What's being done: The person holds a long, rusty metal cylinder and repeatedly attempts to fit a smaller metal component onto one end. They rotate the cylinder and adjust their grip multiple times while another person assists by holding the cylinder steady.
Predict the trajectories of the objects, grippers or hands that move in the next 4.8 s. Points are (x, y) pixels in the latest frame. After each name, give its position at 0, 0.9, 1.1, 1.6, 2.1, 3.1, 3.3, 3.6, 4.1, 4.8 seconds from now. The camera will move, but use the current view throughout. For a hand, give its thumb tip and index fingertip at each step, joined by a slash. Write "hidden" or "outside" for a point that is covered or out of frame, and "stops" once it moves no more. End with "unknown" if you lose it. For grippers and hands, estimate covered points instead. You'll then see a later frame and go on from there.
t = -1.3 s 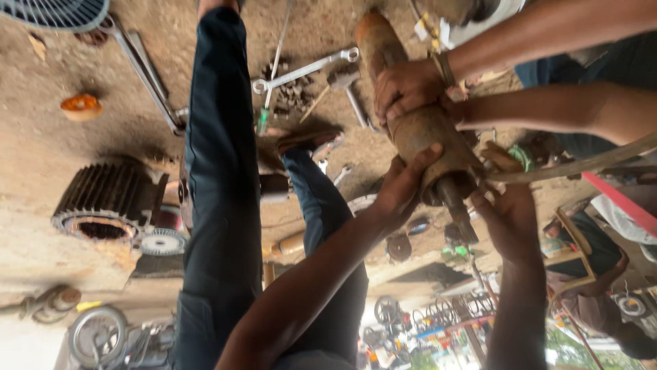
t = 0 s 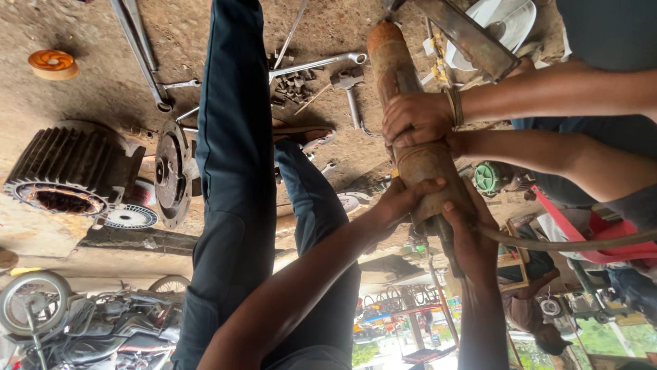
long rusty metal cylinder: (413, 123) (412, 116) (414, 117) (399, 116) (419, 127) (450, 147) (448, 148) (455, 154) (467, 152) (472, 123)
grey power cable: (570, 247) (577, 249) (573, 249) (547, 222) (458, 264) (493, 249) (494, 253) (489, 250) (530, 223) (640, 148)
left hand: (439, 178)/(428, 180) (444, 187)/(416, 177) (445, 190)/(418, 179) (421, 173)/(406, 166) (419, 156)/(421, 156) (441, 138)/(426, 119) (437, 127)/(424, 122) (441, 155)/(404, 107) (479, 152)/(465, 105) (487, 132)/(471, 94)
right hand: (450, 204)/(460, 179) (451, 209)/(459, 179) (452, 211)/(461, 185) (549, 242)/(518, 244) (471, 269)/(452, 263) (465, 208)/(472, 179) (471, 212)/(476, 181) (479, 217)/(482, 182) (462, 203)/(472, 161) (484, 164)/(433, 123)

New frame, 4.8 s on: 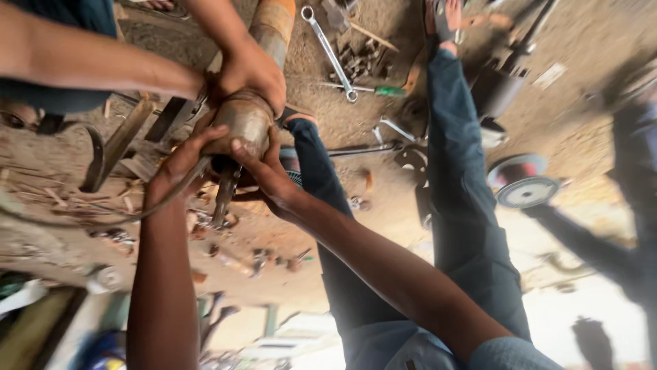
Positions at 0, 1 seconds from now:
long rusty metal cylinder: (255, 77) (267, 62)
grey power cable: (97, 224) (63, 234)
right hand: (238, 143)/(272, 128) (238, 119)/(272, 117)

